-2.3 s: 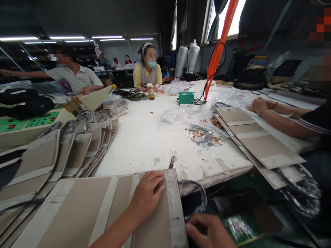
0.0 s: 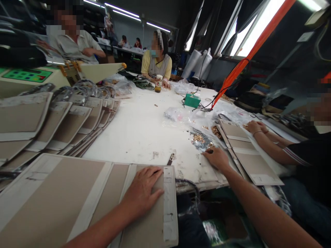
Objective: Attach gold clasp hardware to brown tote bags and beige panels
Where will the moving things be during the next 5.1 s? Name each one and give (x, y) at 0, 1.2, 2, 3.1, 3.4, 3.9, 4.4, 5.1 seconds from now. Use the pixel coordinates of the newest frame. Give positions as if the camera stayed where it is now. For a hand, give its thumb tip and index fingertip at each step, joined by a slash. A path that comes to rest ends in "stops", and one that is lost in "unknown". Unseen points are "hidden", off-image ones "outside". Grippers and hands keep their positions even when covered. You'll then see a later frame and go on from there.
beige and brown tote bag panel with handle: (90, 203) (87, 205) (97, 190) (101, 186) (93, 200) (80, 211) stops
small awl-like hand tool: (209, 152) (174, 168) (197, 144) (214, 154) (208, 167) (180, 193) (178, 192) (183, 187)
small metal backing plate: hidden hidden hidden hidden (191, 155) (168, 198) (167, 199) (166, 200)
right hand: (205, 153)/(206, 154) (170, 172)/(170, 175) (193, 147)/(191, 146) (200, 139)/(200, 141) (192, 154)/(193, 157) (169, 196)/(169, 195) (168, 195)/(168, 196) (172, 185)/(173, 186)

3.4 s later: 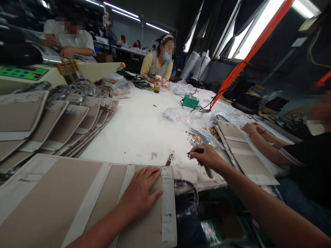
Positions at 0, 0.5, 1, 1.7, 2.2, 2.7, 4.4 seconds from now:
beige and brown tote bag panel with handle: (89, 203) (75, 214) (76, 214) (76, 213) (78, 216) (78, 216) (96, 173)
small awl-like hand tool: (206, 167) (178, 194) (176, 193) (182, 188) (166, 174) (164, 171) (164, 171)
small metal backing plate: (189, 156) (166, 199) (165, 200) (165, 201) (165, 201) (165, 201) hidden
right hand: (190, 155)/(191, 157) (168, 197)/(167, 196) (166, 196)/(167, 197) (171, 186)/(172, 187) (180, 149)/(178, 167) (163, 149)/(168, 167) (158, 176)/(158, 177)

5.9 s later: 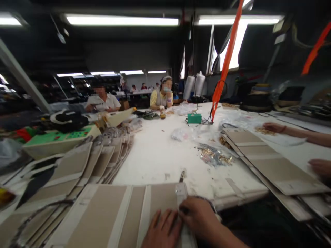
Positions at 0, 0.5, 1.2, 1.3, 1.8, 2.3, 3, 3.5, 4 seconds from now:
beige and brown tote bag panel with handle: hidden (119, 224) (120, 223) (120, 222) (120, 224) (117, 230) (116, 228) (115, 228) (110, 232)
small awl-like hand tool: (185, 210) (192, 207) (195, 191) (199, 198) (185, 202) (179, 210) (172, 196) (180, 198) hidden
right hand: (183, 212)/(180, 210) (186, 208)/(186, 208) (187, 194)/(189, 200) (190, 178)/(195, 190) (193, 178)/(198, 193) (180, 180)/(186, 199) (160, 189)/(172, 205) (171, 189)/(180, 209) (209, 238)/outside

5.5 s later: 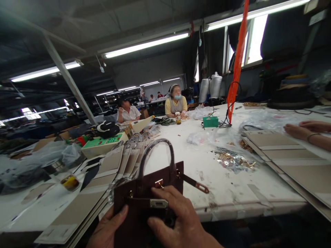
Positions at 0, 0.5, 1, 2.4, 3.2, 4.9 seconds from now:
beige and brown tote bag panel with handle: (147, 207) hidden hidden (230, 218) (226, 220) (193, 199)
small awl-like hand tool: hidden hidden hidden (204, 189) (187, 191) hidden

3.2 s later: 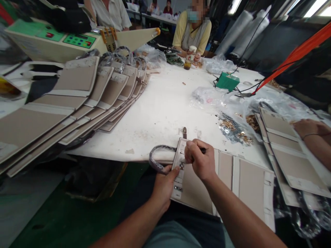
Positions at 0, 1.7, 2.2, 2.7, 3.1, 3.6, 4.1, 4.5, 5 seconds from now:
beige and brown tote bag panel with handle: (222, 185) (178, 150) (185, 148) (215, 163) (213, 177) (216, 177) (216, 181) (217, 181) (215, 187)
small awl-like hand tool: (197, 153) hidden hidden hidden (208, 142) (232, 134) (229, 132) (231, 131) (193, 140)
small metal backing plate: hidden hidden hidden hidden hidden hidden hidden (223, 132) (185, 143)
left hand: (182, 166)/(181, 167) (174, 156)/(173, 149) (172, 149)/(174, 147) (181, 161)/(182, 146) (178, 152)/(182, 141) (179, 153)/(182, 140) (179, 155)/(183, 142) stops

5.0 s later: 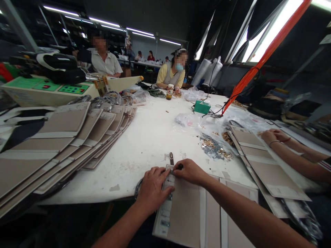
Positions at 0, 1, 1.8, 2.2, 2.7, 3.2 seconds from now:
beige and brown tote bag panel with handle: (207, 215) (171, 185) (214, 203) (211, 207) (208, 205) hidden
small awl-like hand tool: (179, 167) (181, 173) (178, 168) (190, 161) (181, 159) (175, 159)
left hand: (171, 187)/(171, 170) (169, 184)/(169, 172) (172, 173)/(170, 175) (174, 170)/(169, 171) (173, 169)/(167, 170) unknown
right hand: (176, 172)/(173, 174) (171, 177)/(173, 183) (177, 172)/(175, 172) (196, 143)/(197, 158) (174, 149)/(179, 164) (164, 149)/(173, 164)

